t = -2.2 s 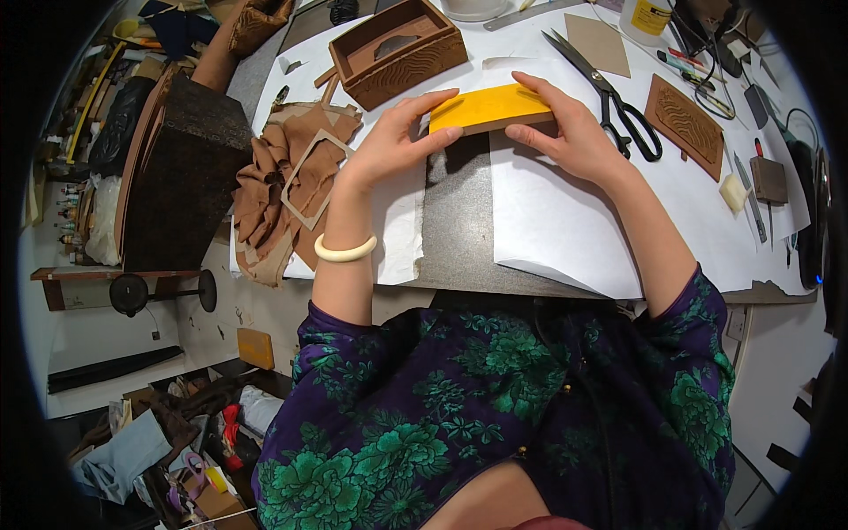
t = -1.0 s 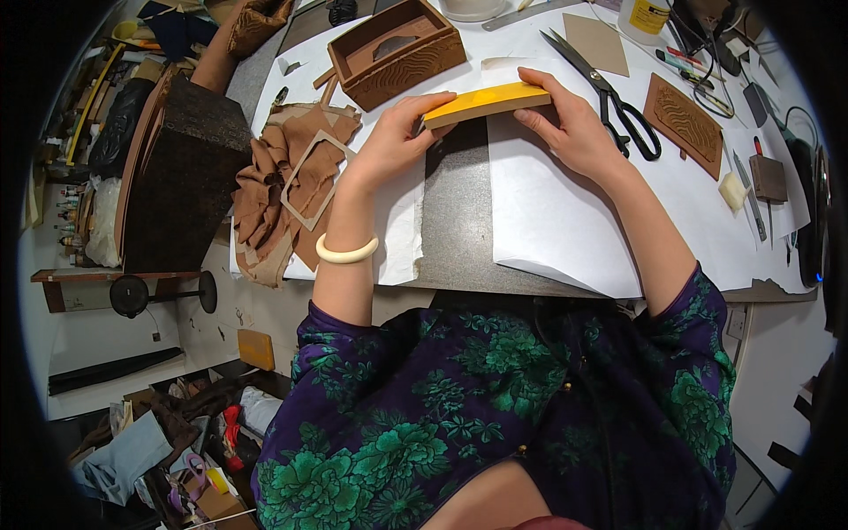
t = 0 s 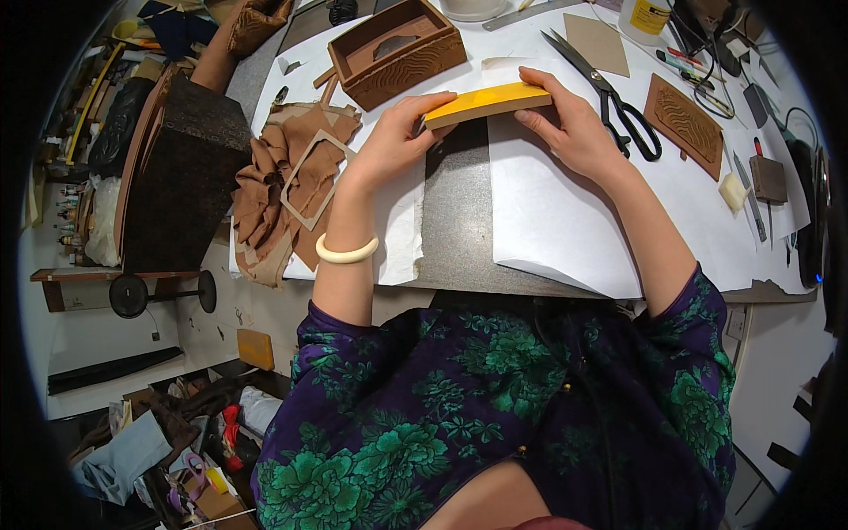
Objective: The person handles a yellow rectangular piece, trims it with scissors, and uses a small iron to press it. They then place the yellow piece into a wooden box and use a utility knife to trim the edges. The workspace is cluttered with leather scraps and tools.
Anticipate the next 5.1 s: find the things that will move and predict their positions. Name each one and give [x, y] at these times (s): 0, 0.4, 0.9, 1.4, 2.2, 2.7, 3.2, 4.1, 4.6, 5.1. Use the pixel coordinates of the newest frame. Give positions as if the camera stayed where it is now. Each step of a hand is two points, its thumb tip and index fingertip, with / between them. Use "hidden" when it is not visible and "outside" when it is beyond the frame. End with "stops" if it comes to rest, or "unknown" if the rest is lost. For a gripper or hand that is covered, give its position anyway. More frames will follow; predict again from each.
yellow rectangular lid piece: [486, 102] [486, 102] [486, 102] [487, 102] [486, 101] [485, 106] [478, 105] [469, 108] [483, 148] [479, 155]
large black scissors: [600, 83] [600, 83] [600, 83] [600, 83] [600, 83] [600, 83] [600, 83] [600, 83] [602, 84] [624, 105]
left hand: [429, 129]/[454, 96] [431, 128]/[453, 97] [436, 128]/[453, 97] [439, 131]/[451, 93] [418, 118]/[410, 122] [432, 99]/[430, 132] [407, 81]/[422, 94] [434, 101]/[442, 102] [448, 106]/[465, 107] [440, 110]/[464, 102]
right hand: [516, 116]/[523, 76] [518, 116]/[521, 76] [516, 117]/[523, 75] [518, 117]/[520, 76] [518, 114]/[523, 76] [525, 120]/[516, 89] [539, 119]/[501, 89] [556, 101]/[540, 68] [618, 135]/[640, 128] [633, 184]/[653, 161]

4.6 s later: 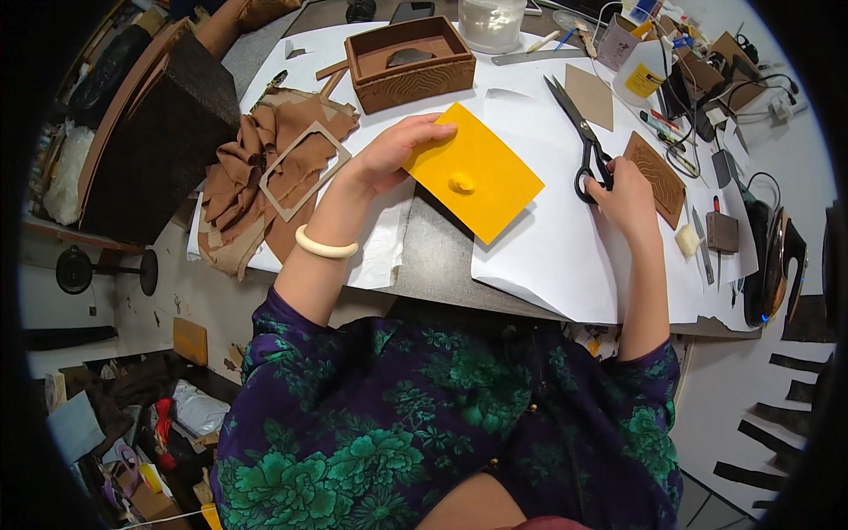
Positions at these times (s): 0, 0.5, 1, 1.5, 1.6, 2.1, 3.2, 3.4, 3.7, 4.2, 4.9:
yellow rectangular lid piece: [473, 171] [473, 176] [474, 182] [475, 182] [475, 182] [476, 182] [492, 191] stops
large black scissors: [586, 132] [607, 155] [581, 215] [577, 214] [575, 213] [577, 214] [582, 219] [582, 216] [585, 214] [583, 213] [605, 203]
left hand: [452, 126]/[463, 131] [449, 128]/[468, 126] [441, 133]/[469, 124] [442, 136]/[473, 125] [442, 135]/[472, 125] [439, 134]/[471, 126] [450, 142]/[482, 133] [451, 144]/[483, 133] stops
right hand: [591, 180]/[611, 176] [602, 223]/[622, 206] [589, 279]/[611, 245] [591, 281]/[610, 244] [590, 281]/[609, 243] [592, 283]/[610, 245] [600, 288]/[618, 248] [599, 284]/[617, 246] [603, 296]/[618, 249] [605, 293]/[620, 245] [601, 273]/[628, 242]

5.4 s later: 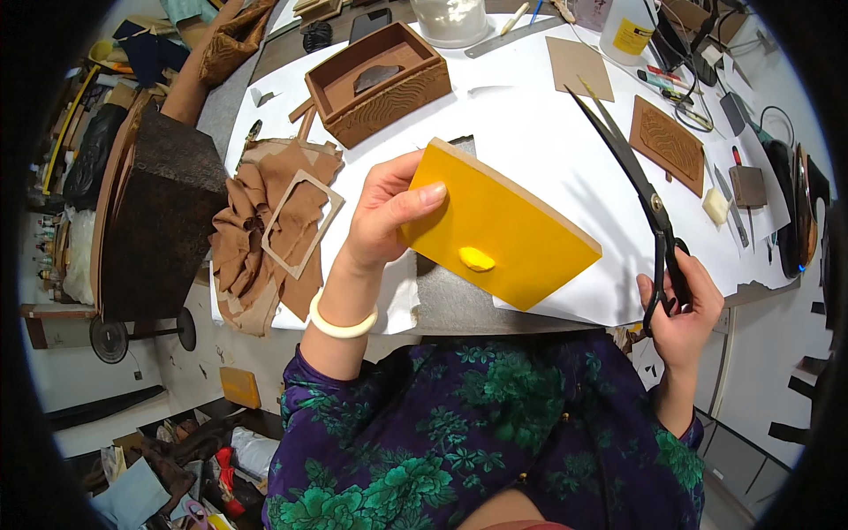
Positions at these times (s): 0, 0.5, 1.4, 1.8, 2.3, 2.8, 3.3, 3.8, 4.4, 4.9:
yellow rectangular lid piece: [497, 225] [483, 195] [476, 196] [481, 202] [480, 208] [477, 204] [466, 200] [468, 211] stops
large black scissors: [653, 203] [631, 192] [649, 197] [621, 180] [621, 180] [615, 173] [693, 235] [661, 274] stops
left hand: [426, 193]/[463, 165] [417, 150]/[445, 135] [414, 147]/[441, 133] [424, 152]/[450, 143] [423, 155]/[452, 142] [413, 151]/[444, 136] [392, 151]/[424, 132] [388, 162]/[419, 138] stops
right hand: [641, 276]/[669, 246] [634, 264]/[651, 243] [655, 264]/[675, 237] [618, 217]/[618, 196] [571, 179]/[559, 172] [640, 243]/[656, 213] [673, 289]/[699, 262] [669, 324]/[691, 291] [670, 318]/[692, 288] [673, 317]/[693, 287]

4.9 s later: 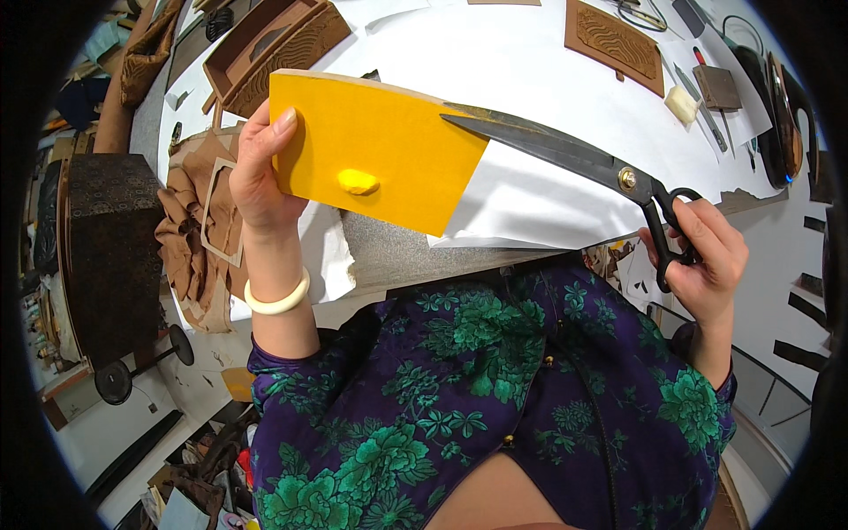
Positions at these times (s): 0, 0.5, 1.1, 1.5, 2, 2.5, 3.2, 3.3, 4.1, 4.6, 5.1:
yellow rectangular lid piece: [378, 150] [380, 151] [391, 151] [393, 150] [418, 156] [425, 155] [429, 159] stops
large black scissors: [627, 179] [628, 178] [608, 167] [610, 161] [585, 149] [567, 136] [565, 131] [560, 132] [564, 133] [573, 136] [582, 133]
left hand: [276, 123]/[309, 88] [278, 122]/[313, 89] [291, 121]/[327, 85] [292, 122]/[330, 84] [322, 125]/[362, 93] [336, 124]/[377, 89] [347, 127]/[387, 93] [352, 128]/[393, 94] [350, 131]/[391, 92] stops
right hand: [651, 233]/[670, 196] [651, 235]/[669, 196] [637, 228]/[656, 187] [645, 222]/[656, 183] [619, 215]/[640, 169] [635, 220]/[628, 159] [632, 212]/[626, 154] [632, 213]/[623, 154] [628, 215]/[623, 156] [642, 221]/[632, 161] [617, 202]/[634, 156]

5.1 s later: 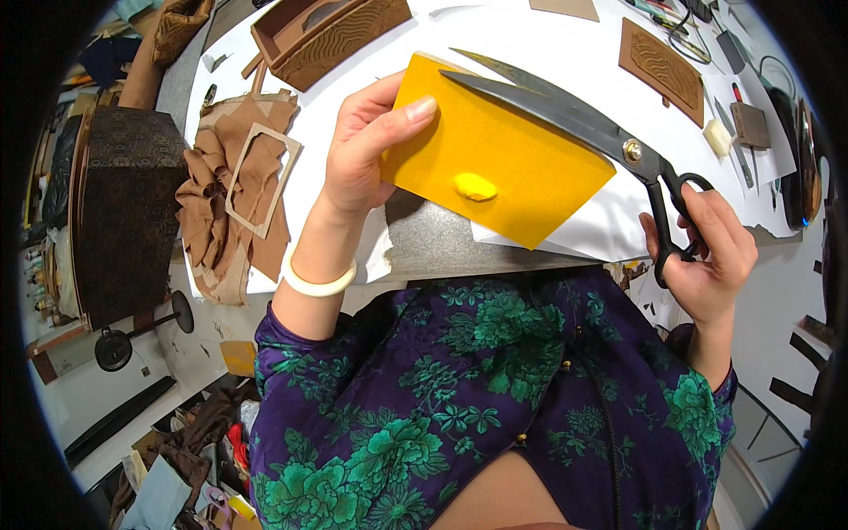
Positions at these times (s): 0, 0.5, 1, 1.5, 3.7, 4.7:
yellow rectangular lid piece: [496, 151] [497, 152] [497, 152] [496, 152] [477, 182] [493, 141]
large black scissors: [632, 151] [623, 149] [627, 146] [615, 140] [587, 16] outside
left hand: [413, 109]/[455, 79] [414, 109]/[455, 78] [420, 110]/[458, 81] [424, 109]/[464, 81] [458, 184]/[498, 142] [441, 156]/[473, 101]
right hand: [654, 221]/[677, 181] [672, 240]/[673, 180] [659, 222]/[673, 175] [667, 231]/[667, 170] [559, 140]/[580, 116] [569, 71]/[613, 66]

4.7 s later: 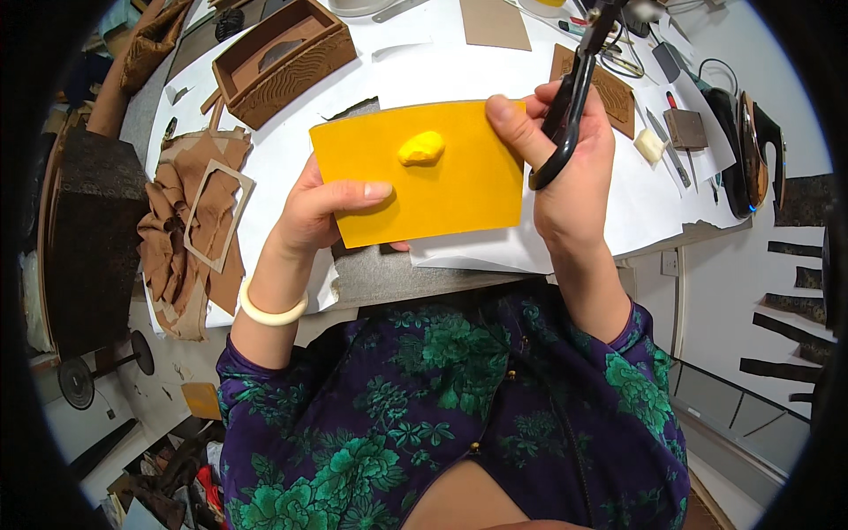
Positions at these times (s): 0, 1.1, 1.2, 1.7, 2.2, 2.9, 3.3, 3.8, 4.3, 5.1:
yellow rectangular lid piece: [424, 172] [402, 175] [402, 183] [401, 199] [400, 200] [401, 201] [402, 202] [409, 202] [413, 204] [418, 205]
large black scissors: [603, 19] [628, 146] [645, 163] [633, 191] [630, 190] [632, 188] [636, 187] [615, 181] [611, 178] [607, 173]
left hand: [378, 189]/[408, 138] [339, 188]/[383, 141] [336, 192]/[382, 147] [335, 205]/[384, 162] [330, 206]/[379, 161] [329, 204]/[382, 160] [331, 203]/[383, 158] [342, 208]/[389, 159] [347, 209]/[394, 155] [355, 212]/[400, 161]
right hand: [490, 104]/[534, 94] [626, 213]/[645, 172] [650, 223]/[666, 183] [656, 242]/[667, 195] [655, 240]/[663, 193] [656, 234]/[666, 193] [659, 231]/[669, 196] [642, 235]/[655, 187] [644, 219]/[657, 186] [634, 225]/[648, 180]

